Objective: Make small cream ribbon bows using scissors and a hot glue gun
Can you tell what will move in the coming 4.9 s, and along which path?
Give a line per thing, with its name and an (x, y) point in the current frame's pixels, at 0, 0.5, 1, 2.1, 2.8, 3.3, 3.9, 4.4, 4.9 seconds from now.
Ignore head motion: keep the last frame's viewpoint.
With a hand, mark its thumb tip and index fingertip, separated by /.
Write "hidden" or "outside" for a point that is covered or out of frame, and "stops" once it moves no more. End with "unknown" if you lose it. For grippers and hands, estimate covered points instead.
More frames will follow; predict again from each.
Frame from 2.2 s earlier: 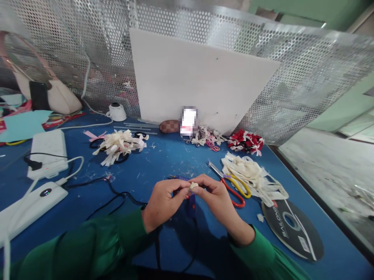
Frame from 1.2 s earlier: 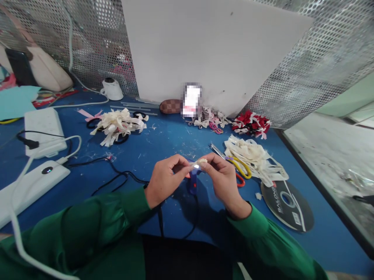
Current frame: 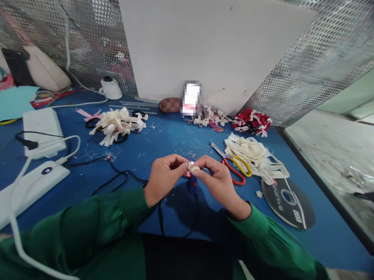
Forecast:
left hand: (191, 164)/(190, 167) (194, 166)/(195, 167) (190, 168)/(195, 172) (195, 167)/(187, 169) (193, 166)/(194, 166) (192, 169)/(196, 169) (192, 163)/(196, 170) (193, 167)/(196, 171) (193, 167)/(194, 172)
right hand: (193, 168)/(193, 171) (193, 166)/(192, 165) (193, 166)/(191, 169) (199, 162)/(199, 164) (194, 167)/(194, 169) (194, 166)/(191, 162) (197, 164)/(198, 166) stops

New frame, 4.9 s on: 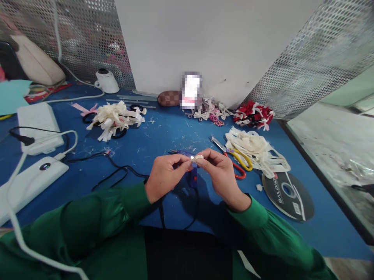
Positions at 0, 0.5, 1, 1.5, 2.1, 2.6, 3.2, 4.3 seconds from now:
cream printed ribbon strip: (196, 158) (194, 161) (195, 160) (200, 160) (195, 163) (197, 165) (196, 174) (194, 169)
left hand: (193, 162)/(194, 166) (190, 160)/(194, 163) (190, 163)/(196, 165) (197, 166)/(197, 165) (195, 163)/(188, 173) (196, 165)/(189, 174) (198, 172)/(181, 180) (196, 167)/(183, 176)
right hand: (195, 159)/(196, 160) (192, 160)/(192, 163) (193, 159)/(190, 159) (197, 160)/(199, 161) (196, 167)/(195, 167) (194, 167)/(194, 167) (192, 180)/(196, 175) (192, 173)/(194, 171)

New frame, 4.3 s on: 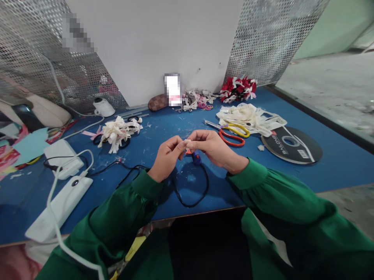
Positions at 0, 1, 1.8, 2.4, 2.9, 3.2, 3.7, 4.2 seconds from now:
cream printed ribbon strip: (188, 143) (188, 145) (188, 144) (185, 143) (183, 141) (183, 145) (183, 132) (178, 114)
left hand: (188, 141)/(182, 154) (186, 142)/(184, 154) (187, 141)/(184, 153) (190, 146)/(189, 141) (190, 143)/(187, 144) (190, 145)/(189, 148) (165, 131)/(166, 131) (134, 109)/(141, 109)
right hand: (184, 145)/(189, 146) (187, 143)/(192, 147) (188, 142)/(192, 146) (186, 141)/(189, 146) (193, 129)/(192, 125) (192, 139)/(187, 139) (233, 110)/(233, 113) (230, 120)/(229, 124)

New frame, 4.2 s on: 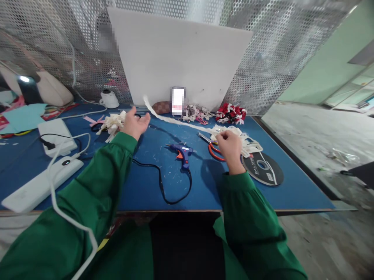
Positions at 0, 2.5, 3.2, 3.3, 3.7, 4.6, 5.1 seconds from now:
cream printed ribbon strip: (178, 122) (246, 209) (225, 205) (223, 205) (236, 197) (225, 161) (176, 166)
blue hot glue gun: (183, 152) (181, 151) (160, 138) stops
left hand: (141, 109)/(148, 110) (196, 168)/(183, 172) (159, 150)/(150, 149) (165, 151)/(157, 150) (217, 214)/(213, 204) (178, 161)/(171, 161) (173, 161)/(175, 157)
right hand: (220, 137)/(218, 140) (326, 215)/(331, 226) (269, 191)/(268, 195) (261, 188)/(260, 191) (285, 174)/(288, 177) (291, 174)/(288, 176) (209, 177)/(208, 182)

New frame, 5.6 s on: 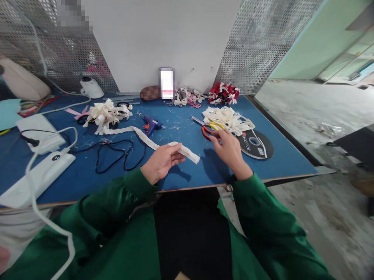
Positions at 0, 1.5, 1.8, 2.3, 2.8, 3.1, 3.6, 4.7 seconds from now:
cream printed ribbon strip: (153, 145) (171, 137) (172, 137) (164, 132) (160, 130) (161, 131) (144, 133) (143, 130)
red and yellow handled scissors: (208, 128) (193, 133) (192, 133) (201, 136) (201, 148) (199, 148) (200, 139) (197, 144)
left hand: (182, 145)/(182, 148) (187, 141)/(184, 140) (186, 141)/(185, 142) (174, 130)/(171, 130) (171, 128)/(168, 127) (170, 129)/(167, 127) (168, 133)/(170, 134) (168, 131)/(170, 133)
right hand: (210, 139)/(211, 138) (185, 137)/(186, 133) (183, 138)/(185, 133) (194, 143)/(192, 131) (197, 156)/(191, 142) (194, 155)/(191, 141) (198, 143)/(199, 129) (199, 147)/(194, 132)

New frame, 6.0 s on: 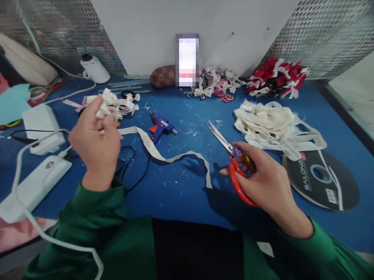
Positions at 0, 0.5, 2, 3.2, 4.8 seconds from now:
cream printed ribbon strip: (158, 155) (156, 154) (176, 158) (160, 149) (162, 156)
red and yellow handled scissors: (234, 156) (228, 159) (235, 160) (238, 174) (227, 183)
left hand: (150, 132)/(145, 128) (216, 171)/(202, 178) (205, 156)/(209, 160) (189, 150)/(186, 148) (195, 165)/(188, 154)
right hand: (224, 166)/(233, 144) (223, 169)/(225, 148) (224, 177)/(219, 157) (228, 188)/(225, 164) (224, 199)/(216, 176)

